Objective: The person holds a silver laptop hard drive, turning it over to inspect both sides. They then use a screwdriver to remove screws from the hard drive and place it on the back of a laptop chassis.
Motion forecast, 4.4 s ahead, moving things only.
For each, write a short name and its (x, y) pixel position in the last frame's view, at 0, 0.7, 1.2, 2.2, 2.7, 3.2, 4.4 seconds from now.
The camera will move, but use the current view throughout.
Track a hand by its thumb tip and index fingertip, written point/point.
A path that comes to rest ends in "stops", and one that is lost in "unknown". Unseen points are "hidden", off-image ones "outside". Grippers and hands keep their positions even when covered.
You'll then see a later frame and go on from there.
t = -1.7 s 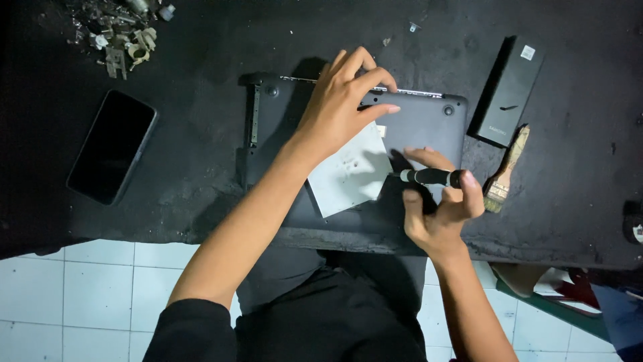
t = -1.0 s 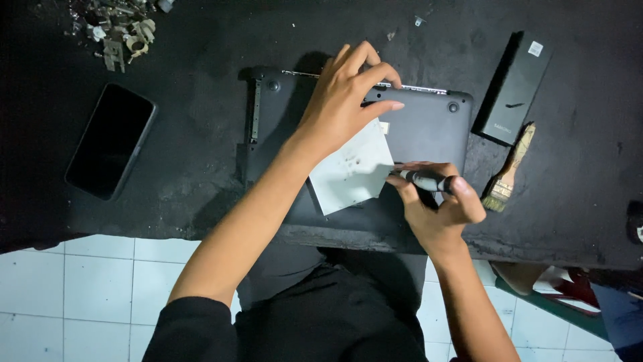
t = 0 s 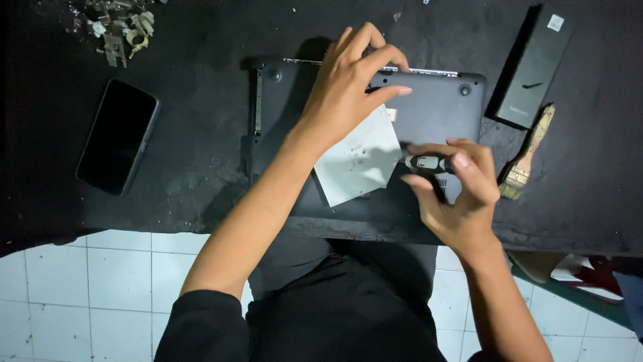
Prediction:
silver laptop drive: (357, 155) (357, 155) (357, 155) (357, 155) (357, 155) (357, 155) (352, 169)
black and silver screwdriver: (426, 163) (428, 164) (432, 160) (429, 167) (514, 175) (581, 174) (561, 169)
left hand: (407, 89)/(399, 71) (408, 89)/(401, 71) (408, 90)/(401, 72) (409, 90)/(402, 71) (409, 90)/(404, 72) (382, 1)/(378, 9) (354, 169)/(334, 127)
right hand: (412, 165)/(454, 164) (418, 165)/(452, 162) (421, 167)/(462, 158) (429, 169)/(454, 167) (484, 170)/(568, 178) (565, 188)/(617, 149) (436, 1)/(449, 2)

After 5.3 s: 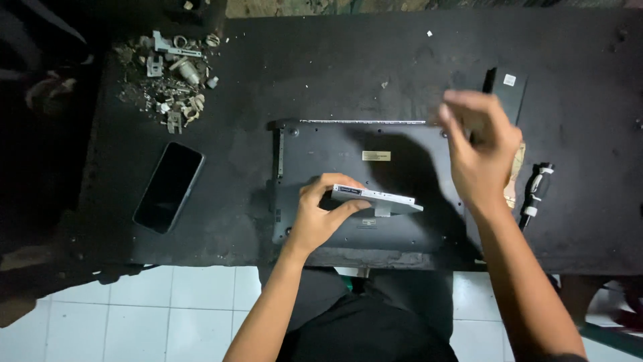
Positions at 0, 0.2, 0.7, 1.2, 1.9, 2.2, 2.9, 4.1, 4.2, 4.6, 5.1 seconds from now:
silver laptop drive: (375, 200) (370, 203) (372, 211) (371, 224) (375, 222) (375, 222) (375, 221) (377, 211) (378, 209) (374, 199) (361, 171)
black and silver screwdriver: (537, 192) (537, 192) (537, 192) (537, 192) (537, 192) (537, 192) (537, 192) (537, 192) (531, 184) (535, 151) (424, 65)
small metal bracket: hidden (438, 169) (379, 210) (375, 220) (379, 227) (379, 227) (380, 226) (379, 216) (379, 214) (378, 198) (356, 131)
left hand: (369, 204)/(354, 189) (370, 212)/(351, 192) (378, 222)/(366, 207) (379, 238)/(372, 223) (381, 242)/(376, 224) (382, 243)/(376, 224) (383, 243)/(376, 224) (383, 228)/(376, 214) (382, 226)/(375, 213) (381, 208)/(375, 194) (359, 142)/(353, 140)
right hand: (443, 108)/(452, 97) (441, 172)/(443, 173) (386, 215)/(391, 221) (381, 220)/(389, 213) (388, 238)/(388, 227) (387, 235)/(388, 225) (388, 236)/(388, 224) (539, 179)/(560, 174) (529, 185)/(549, 177) (538, 149)/(572, 117) (421, 68)/(453, 45)

